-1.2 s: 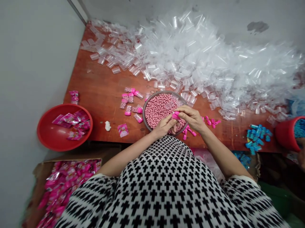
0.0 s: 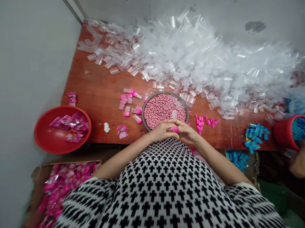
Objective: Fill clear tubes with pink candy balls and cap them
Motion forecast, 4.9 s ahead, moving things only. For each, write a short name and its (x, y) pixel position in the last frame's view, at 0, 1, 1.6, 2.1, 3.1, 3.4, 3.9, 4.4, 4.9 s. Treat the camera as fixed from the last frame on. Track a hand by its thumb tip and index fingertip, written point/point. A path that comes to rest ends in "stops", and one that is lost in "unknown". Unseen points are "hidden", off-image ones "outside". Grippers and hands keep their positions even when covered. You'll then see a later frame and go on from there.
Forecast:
candy tube with pink cap: (173, 129) (136, 104) stops
clear plastic tube: hidden (167, 114) (165, 117) (166, 117) (174, 117) (172, 117) (172, 116) (172, 116) (173, 120)
pink plastic cap: hidden hidden hidden hidden (186, 115) (179, 119) (176, 119) (176, 114) (176, 120)
left hand: (179, 136)/(175, 134) (168, 115)/(170, 110) (162, 116)/(163, 119) (167, 116)/(167, 113) (173, 119)/(175, 114) (171, 117)/(173, 114) (170, 116)/(173, 113) (172, 119)/(175, 115) (175, 121)/(177, 119)
right hand: (177, 128)/(169, 122) (168, 116)/(165, 112) (194, 118)/(192, 116) (185, 113)/(184, 112) (183, 119)/(181, 110) (180, 122)/(174, 116) (176, 122)/(171, 115) (176, 119)/(175, 111) (175, 124)/(173, 119)

